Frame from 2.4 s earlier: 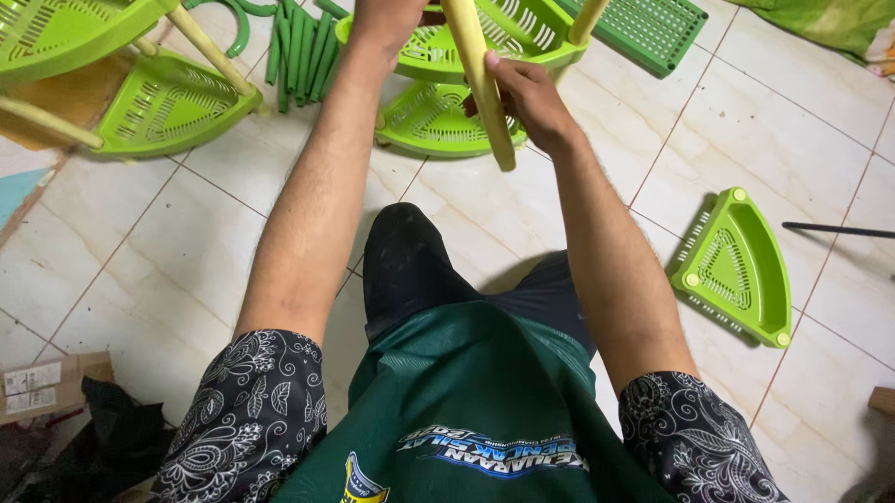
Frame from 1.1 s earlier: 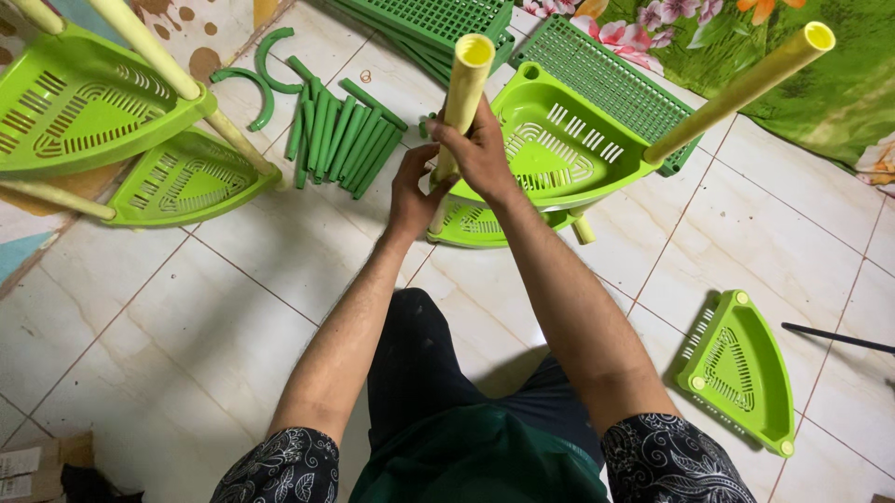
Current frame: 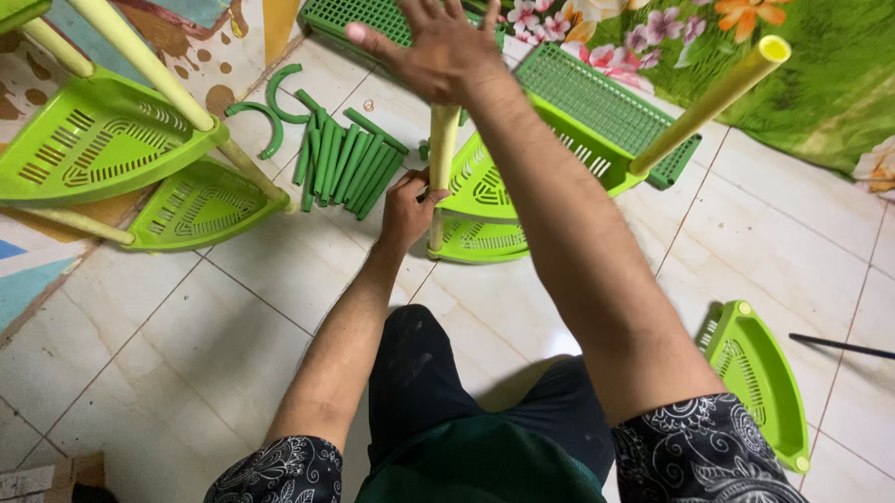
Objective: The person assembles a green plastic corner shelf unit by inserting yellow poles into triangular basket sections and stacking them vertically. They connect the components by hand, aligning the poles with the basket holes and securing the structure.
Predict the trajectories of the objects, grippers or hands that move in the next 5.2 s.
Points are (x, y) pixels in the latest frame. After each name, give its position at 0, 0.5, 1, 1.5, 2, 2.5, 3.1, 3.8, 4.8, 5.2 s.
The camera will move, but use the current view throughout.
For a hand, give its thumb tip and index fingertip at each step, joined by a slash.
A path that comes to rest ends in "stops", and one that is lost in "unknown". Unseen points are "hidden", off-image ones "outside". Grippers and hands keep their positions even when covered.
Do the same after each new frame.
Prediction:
green corner shelf unit with yellow legs: (503, 189) (490, 185) (487, 189) (503, 180) (489, 174) (469, 177) (448, 172) (470, 168) (507, 187) (507, 187)
yellow plastic pole: (443, 140) (360, 102) (370, 87) (490, 256) (363, 98) (299, 97) (272, 122) (338, 74) (378, 64) (378, 64)
yellow plastic pole: (574, 240) (574, 240) (574, 240) (574, 240) (574, 240) (574, 240) (547, 212) (688, 92) (658, 168) (659, 152)
left hand: (448, 201)/(439, 187) (389, 168)/(380, 155) (398, 159)/(383, 138) (450, 216)/(446, 200) (401, 165)/(379, 144) (371, 162)/(355, 148) (358, 161)/(344, 150) (445, 213)/(425, 194) (567, 157)/(574, 113) (492, 115)/(498, 117)
right hand: (349, 47)/outside (630, 53)/(683, 34) (562, 205)/(570, 187) (607, 222)/(613, 208) (591, 192)/(596, 190) (577, 200)/(576, 195) (555, 263)/(565, 256) (707, 164)/(697, 161) (748, 146)/(711, 130) (788, 133)/(758, 115)

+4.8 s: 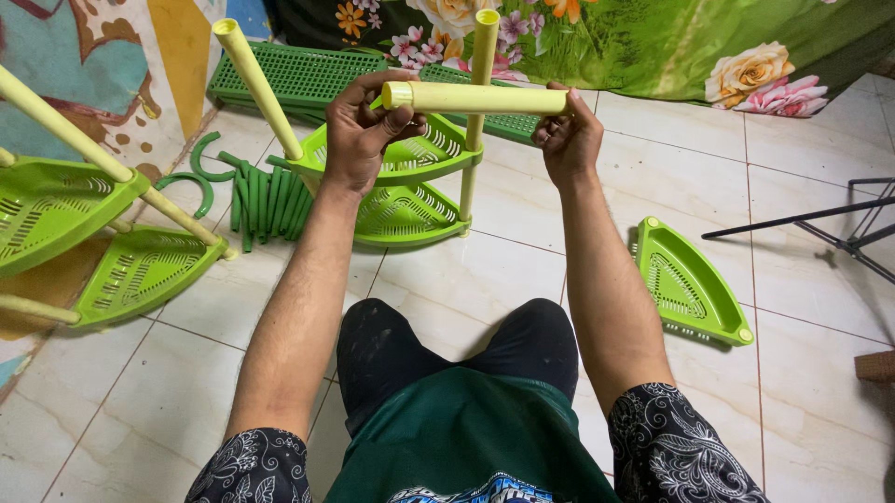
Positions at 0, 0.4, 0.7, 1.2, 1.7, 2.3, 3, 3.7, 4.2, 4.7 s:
green corner shelf unit with yellow legs: (406, 175) (406, 175) (406, 175) (406, 175) (387, 157) (401, 192) (402, 194) (402, 192) (402, 201) (394, 177)
yellow plastic pole: (259, 88) (259, 88) (259, 88) (259, 88) (256, 81) (267, 143) (247, 91) stops
yellow plastic pole: (475, 99) (472, 88) (455, 112) (440, 131) (464, 124) (409, 65) (384, 46) (386, 57) (380, 72) (379, 37)
left hand: (406, 107)/(406, 76) (363, 105)/(373, 109) (374, 137)/(396, 162) (362, 131)/(380, 147) (399, 202)/(387, 169) (414, 227)/(413, 214) (395, 107)/(386, 92) (395, 104)/(385, 97) (389, 110)/(374, 97) (311, 219)/(282, 207)
right hand: (578, 89)/(552, 86) (581, 63)/(563, 59) (505, 81)/(516, 62) (483, 136)/(486, 115) (492, 109)/(499, 107) (402, 50)/(419, 31) (355, 30)/(378, 9) outside outside (492, 216)/(508, 192)

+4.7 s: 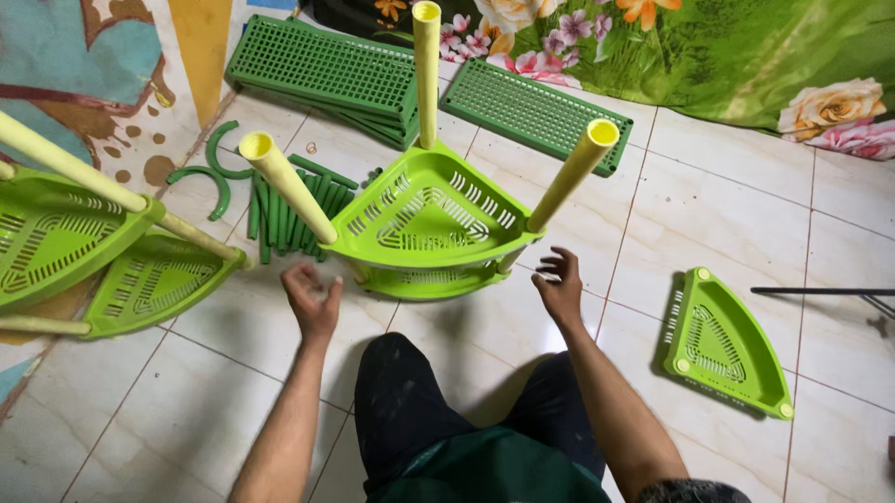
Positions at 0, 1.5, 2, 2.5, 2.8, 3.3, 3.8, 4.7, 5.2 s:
green corner shelf unit with yellow legs: (431, 231) (491, 219) (527, 219) (495, 170) (472, 187) (472, 176) (515, 172) (511, 168) (467, 205)
yellow plastic pole: (289, 189) (491, 39) (751, 137) (239, 63) (194, 123) (189, 170) (280, 118) (433, 31) (332, 106)
yellow plastic pole: (427, 77) (524, 13) (608, 1) outside outside outside outside (553, 23) (487, 66)
left hand: (340, 275)/(309, 262) (452, 163)/(435, 132) (507, 252)/(502, 208) (349, 130)/(320, 96) (364, 158)/(361, 146) (365, 162)/(357, 139) (350, 135)/(350, 102) (381, 169)/(367, 131) (373, 229)/(361, 201)
right hand: (533, 275)/(553, 249) (586, 192)/(583, 189) (594, 193)/(591, 184) (584, 163)/(619, 117) (437, 244)/(449, 178) (427, 276)/(418, 234) (693, 49)/(697, 40) (633, 144)/(652, 125) (555, 228)/(575, 202)

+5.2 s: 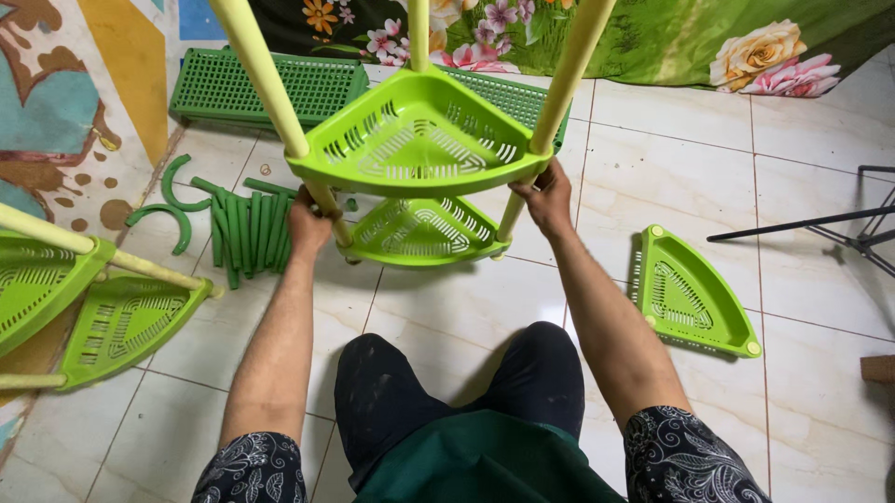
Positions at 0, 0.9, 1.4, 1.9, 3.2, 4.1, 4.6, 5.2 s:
green corner shelf unit with yellow legs: (422, 170) (418, 211) stops
yellow plastic pole: (260, 73) hidden hidden (234, 285) stops
yellow plastic pole: (418, 31) (410, 88) (410, 88) (410, 88) (410, 88) hidden hidden hidden
green triangular basket with yellow caps: (688, 296) (707, 282) (676, 272) outside (427, 150) (355, 84) (327, 113) (329, 59)
left hand: (341, 211)/(325, 186) (402, 305)/(358, 274) (460, 313)/(461, 288) (428, 234)/(438, 235) (337, 187)/(318, 117) (281, 45)/(321, 37) (289, 28)/(304, 32) (283, 66)/(287, 16)
right hand: (512, 184)/(526, 156) (675, 298)/(723, 324) (660, 306)/(656, 310) (676, 52)/(658, 60) (494, 63)/(463, 48) (456, 88)/(474, 79) (462, 111)/(468, 31) (502, 84)/(498, 32)

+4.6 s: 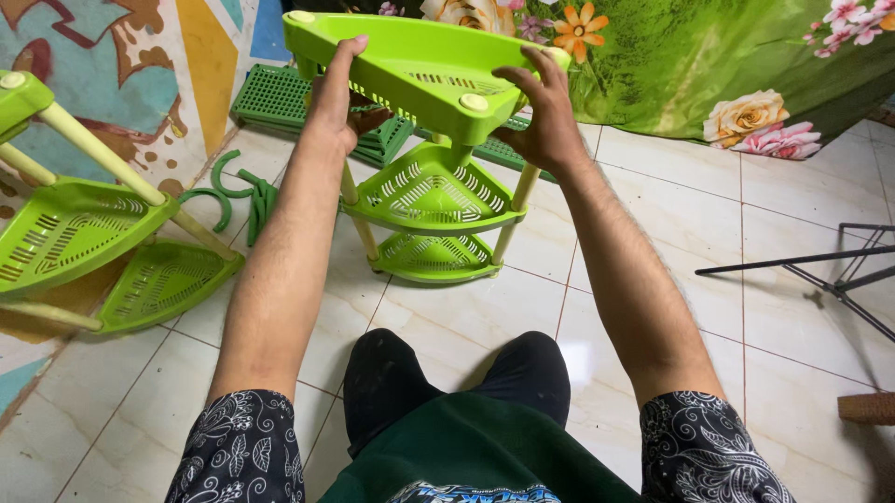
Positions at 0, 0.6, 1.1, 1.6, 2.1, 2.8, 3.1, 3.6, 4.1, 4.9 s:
green triangular basket with yellow caps: (427, 73) (454, 58) (418, 89) (407, 135) (388, 147) (435, 162) (387, 159) (421, 200) (426, 201) (423, 190)
left hand: (360, 39)/(366, 47) (355, 65)/(360, 29) (328, 86)/(349, 84) (309, 137)/(359, 122) (361, 221)/(352, 176) (352, 187)/(363, 168) (401, 218)/(350, 193) (303, 252)/(257, 217) (313, 249)/(289, 204) (462, 117)/(449, 57)
right hand: (489, 130)/(504, 63) (529, 107)/(528, 68) (490, 127)/(480, 111) (440, 210)/(432, 191) (476, 166)/(481, 151) (544, 80)/(583, 42) (495, 207)/(491, 157) (526, 212)/(506, 183) (527, 209)/(510, 184) (567, 144)/(524, 161)

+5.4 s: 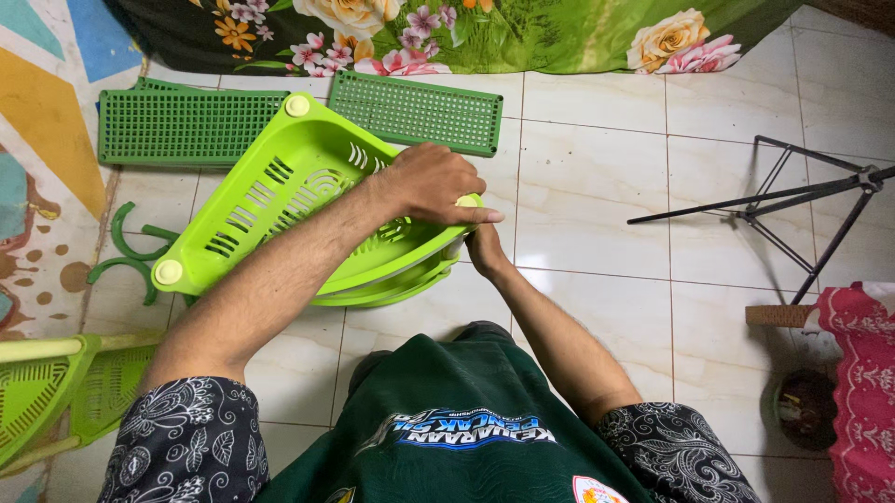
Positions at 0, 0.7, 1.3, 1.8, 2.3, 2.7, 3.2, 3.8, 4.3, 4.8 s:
green corner shelf unit with yellow legs: (385, 286) (359, 288) (367, 237) (353, 189) (392, 226) (336, 269) stops
green triangular basket with yellow caps: (315, 203) (316, 218) (351, 212) (356, 171) (380, 204) (359, 215) (306, 180) (313, 174) (328, 197) (308, 179)
left hand: (496, 224)/(460, 204) (426, 169)/(422, 97) (303, 153)/(324, 127) (323, 101)/(349, 105) (376, 154)/(381, 128) (313, 150)/(300, 106) (234, 185)/(167, 123) (256, 101)/(188, 41) (256, 136)/(239, 132) (182, 158)/(149, 123)
right hand: (475, 205)/(454, 198) (481, 100)/(453, 112) (324, 135)/(325, 82) (338, 111)/(343, 52) (288, 50)/(317, 1) (294, 62)/(323, 2) (386, 158)/(416, 92) (345, 109)/(366, 35) (225, 43)/outside (385, 132)/(400, 41)

